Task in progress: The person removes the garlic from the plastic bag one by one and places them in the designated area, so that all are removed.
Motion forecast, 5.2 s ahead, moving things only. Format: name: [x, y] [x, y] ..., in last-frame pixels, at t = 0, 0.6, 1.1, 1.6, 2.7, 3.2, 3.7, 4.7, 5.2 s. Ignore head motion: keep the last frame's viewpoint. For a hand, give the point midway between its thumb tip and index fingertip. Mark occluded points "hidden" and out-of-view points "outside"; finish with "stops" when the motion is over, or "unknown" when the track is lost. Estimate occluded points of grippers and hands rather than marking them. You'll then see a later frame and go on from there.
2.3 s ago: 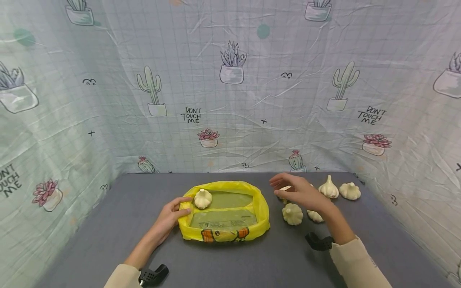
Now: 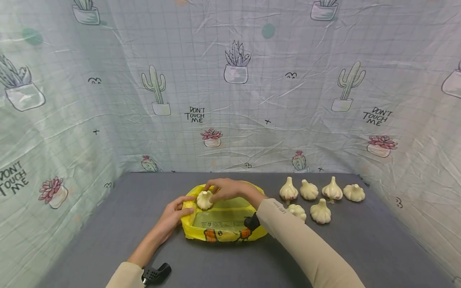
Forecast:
white garlic bulb: [205, 200] [205, 206] [205, 206] [205, 207] [206, 197] [211, 191] [219, 189] [238, 193] [249, 196]
right hand: [204, 198] [204, 201] [200, 204] [198, 207] [200, 198] [203, 192] [211, 190] [231, 193] [242, 194]

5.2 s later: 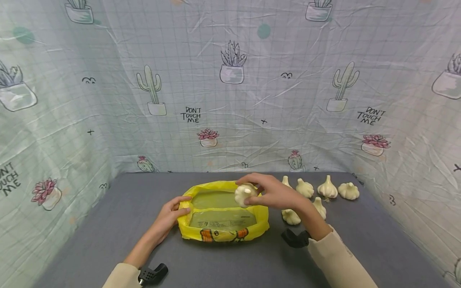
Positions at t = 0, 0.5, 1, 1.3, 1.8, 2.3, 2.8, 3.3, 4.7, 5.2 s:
white garlic bulb: [246, 195] [258, 197] [271, 197] [280, 195] [291, 192] [304, 190] [317, 189] [327, 189] [341, 202] [342, 209]
right hand: [238, 194] [251, 196] [265, 195] [274, 194] [287, 191] [299, 189] [312, 185] [322, 185] [337, 198] [338, 205]

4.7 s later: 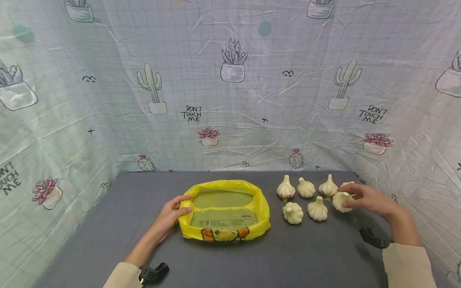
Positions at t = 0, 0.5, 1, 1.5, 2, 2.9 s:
right hand: [339, 198] [339, 204] [340, 205] [340, 206] [341, 207] [343, 202]

